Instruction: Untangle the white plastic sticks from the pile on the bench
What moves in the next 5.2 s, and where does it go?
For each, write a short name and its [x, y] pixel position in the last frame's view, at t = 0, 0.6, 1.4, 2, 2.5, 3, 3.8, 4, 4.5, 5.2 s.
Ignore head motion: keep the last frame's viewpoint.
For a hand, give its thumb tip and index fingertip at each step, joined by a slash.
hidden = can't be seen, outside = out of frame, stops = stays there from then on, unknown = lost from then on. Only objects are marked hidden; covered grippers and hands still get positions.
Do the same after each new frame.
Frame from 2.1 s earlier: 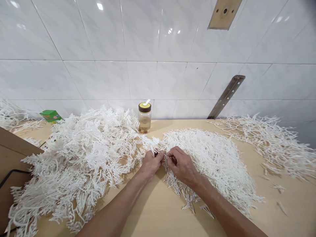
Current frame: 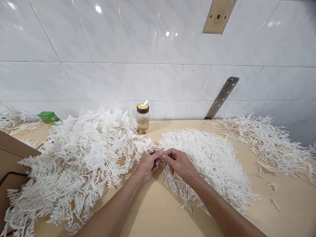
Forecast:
right hand: [163, 155]/[164, 159] [163, 155]/[164, 158] [163, 159]/[163, 162] [163, 158]/[162, 158] [163, 156]/[163, 160] [159, 167]/[159, 170] [163, 159]/[162, 161] [163, 159]/[163, 163] [167, 169]/[167, 174] [167, 156]/[166, 154]

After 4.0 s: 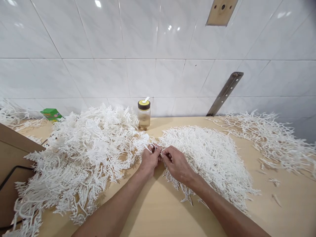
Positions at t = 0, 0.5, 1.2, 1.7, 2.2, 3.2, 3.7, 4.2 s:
white branched plastic sprig: [148, 144] [148, 143] [152, 145] [151, 146] [155, 142] [175, 135] [160, 138] [152, 151]
left hand: [164, 146]/[160, 150] [166, 146]/[162, 150] [170, 155]/[163, 142] [176, 161]/[164, 137] [172, 161]/[167, 137] [160, 144]/[161, 140] [158, 140]/[168, 143] [155, 138]/[166, 138]
right hand: [164, 154]/[164, 159] [168, 165]/[168, 169] [168, 152]/[167, 150] [162, 157]/[162, 158] [171, 146]/[171, 152] [203, 127]/[199, 135] [184, 136]/[179, 141] [174, 138]/[173, 145]

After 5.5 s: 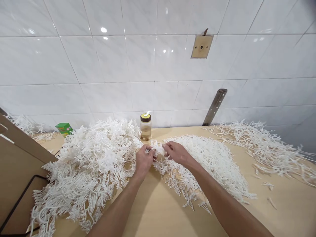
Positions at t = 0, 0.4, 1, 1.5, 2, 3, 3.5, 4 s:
white branched plastic sprig: [156, 151] [159, 154] [160, 150] [161, 151] [158, 152] [158, 148] [160, 150] [163, 157]
left hand: [155, 150]/[153, 150] [155, 154]/[155, 149] [152, 150]/[152, 147] [149, 152]/[151, 145] [141, 152]/[146, 151] [147, 145]/[146, 142] [146, 149]/[146, 145] [162, 155]/[163, 155]
right hand: [163, 145]/[165, 149] [166, 147]/[168, 152] [175, 143]/[177, 148] [175, 148]/[176, 149] [170, 151]/[172, 152] [175, 148]/[176, 146] [175, 147]/[177, 145] [169, 152]/[169, 151]

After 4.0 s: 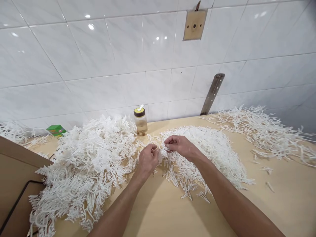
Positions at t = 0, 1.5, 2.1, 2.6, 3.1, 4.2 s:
left hand: [158, 150]/[160, 149] [164, 147]/[160, 148] [168, 145]/[165, 148] [167, 147]/[164, 152] [168, 147]/[165, 153] [170, 149]/[166, 154]
right hand: [165, 146]/[165, 144] [166, 143]/[164, 143] [171, 141]/[170, 141] [171, 146]/[169, 147] [171, 146]/[171, 150] [172, 148]/[171, 151]

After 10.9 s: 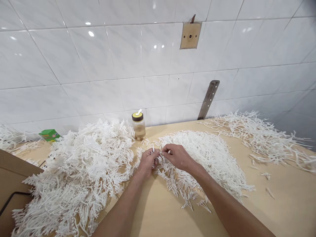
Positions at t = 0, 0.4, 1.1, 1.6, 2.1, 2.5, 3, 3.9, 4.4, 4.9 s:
right hand: [164, 153]/[164, 156] [163, 153]/[162, 154] [165, 157]/[165, 158] [167, 147]/[167, 149] [163, 153]/[163, 155] [165, 149]/[166, 153] [166, 147]/[165, 151] [164, 149]/[163, 152] stops

